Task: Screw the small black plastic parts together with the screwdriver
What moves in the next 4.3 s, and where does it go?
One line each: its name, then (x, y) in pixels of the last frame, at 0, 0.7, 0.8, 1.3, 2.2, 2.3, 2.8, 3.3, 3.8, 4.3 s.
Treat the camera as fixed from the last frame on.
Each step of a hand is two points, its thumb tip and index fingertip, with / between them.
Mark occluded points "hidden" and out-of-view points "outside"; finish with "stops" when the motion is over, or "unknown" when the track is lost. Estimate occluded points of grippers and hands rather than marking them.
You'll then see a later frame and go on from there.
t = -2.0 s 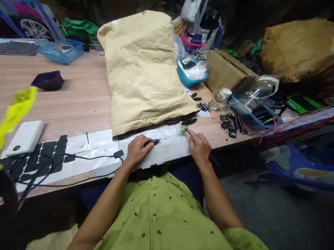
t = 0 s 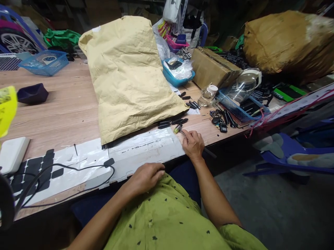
small hammer with yellow-tipped head: (182, 133) (183, 133) (182, 133) (182, 133) (161, 144) (156, 146) (159, 145) (190, 128) (194, 130) (197, 130)
small black plastic part: (164, 126) (165, 127) (164, 127) (161, 129) (149, 147) (146, 147) (147, 146) (148, 150) (140, 158) (115, 215)
left hand: (163, 171)/(166, 171) (160, 130)/(160, 128) (160, 131)/(160, 128) (158, 132)/(159, 129) (147, 149)/(148, 146) (147, 149)/(149, 146) (147, 149)/(149, 147) (145, 154)/(145, 152) (139, 163)/(140, 162) (113, 216)/(117, 221)
right hand: (186, 137)/(181, 130) (185, 139)/(180, 131) (186, 138)/(181, 131) (186, 138)/(181, 131) (168, 147)/(159, 140) (163, 149)/(154, 143) (165, 148)/(156, 144) (194, 132)/(189, 128) (197, 133)/(193, 128) (199, 134)/(197, 129)

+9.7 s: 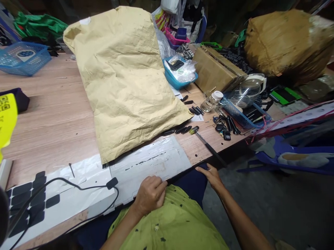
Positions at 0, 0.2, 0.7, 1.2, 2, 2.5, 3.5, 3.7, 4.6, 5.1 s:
right hand: (194, 167)/(200, 168) (193, 166)/(200, 167) (193, 165)/(199, 162) (193, 165)/(198, 162) (192, 166)/(196, 163) (192, 166)/(198, 165) (191, 166)/(194, 165) (191, 166)/(196, 163) (190, 166)/(194, 163) (190, 165)/(192, 161)

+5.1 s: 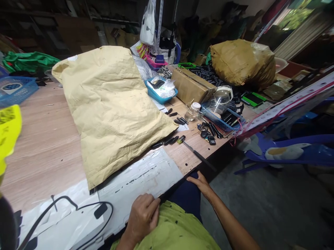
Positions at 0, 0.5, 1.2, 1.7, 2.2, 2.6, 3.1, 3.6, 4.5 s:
small hammer with yellow-tipped head: (191, 149) (191, 149) (191, 149) (191, 149) (191, 149) (191, 148) (190, 153) (167, 175) (163, 169)
small black plastic part: hidden hidden (157, 145) (158, 144) (156, 155) (148, 167) stops
left hand: (156, 202)/(161, 203) (156, 202)/(161, 202) (156, 201)/(161, 202) (157, 152)/(157, 149) (152, 158)/(153, 154) (146, 169)/(147, 166) stops
right hand: (186, 176)/(188, 171) (186, 177)/(188, 172) (186, 177)/(188, 179) (184, 177)/(193, 177) (191, 171)/(194, 169) (192, 150)/(191, 149) (191, 159)/(191, 159) (171, 178)/(163, 169) (173, 174)/(163, 166)

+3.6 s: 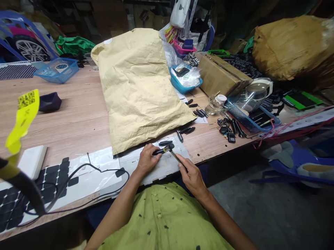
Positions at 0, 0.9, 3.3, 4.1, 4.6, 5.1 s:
small hammer with yellow-tipped head: (177, 158) (175, 153) (198, 142) (196, 144) (169, 154) (172, 155)
small black plastic part: (165, 143) (165, 143) (165, 143) (160, 149) stops
right hand: (181, 163)/(174, 154) (183, 161)/(174, 152) (198, 148)/(198, 141) (198, 149)/(194, 142) (176, 159)/(168, 153) (179, 159)/(171, 153)

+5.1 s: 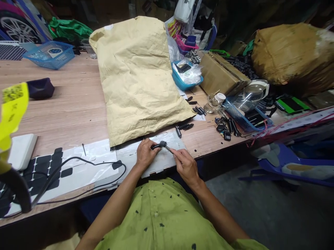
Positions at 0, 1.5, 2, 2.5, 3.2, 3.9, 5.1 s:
small hammer with yellow-tipped head: (170, 150) (197, 137) (195, 137) (192, 136) (194, 137) (167, 149) (180, 138)
small black plastic part: (178, 131) (178, 131) (178, 131) (169, 137) (156, 146) (154, 147) (158, 145)
right hand: (177, 154)/(169, 148) (198, 143)/(197, 136) (197, 143)/(196, 136) (195, 143)/(193, 136) (196, 141)/(194, 137) (172, 155)/(165, 147) (184, 144)/(179, 137)

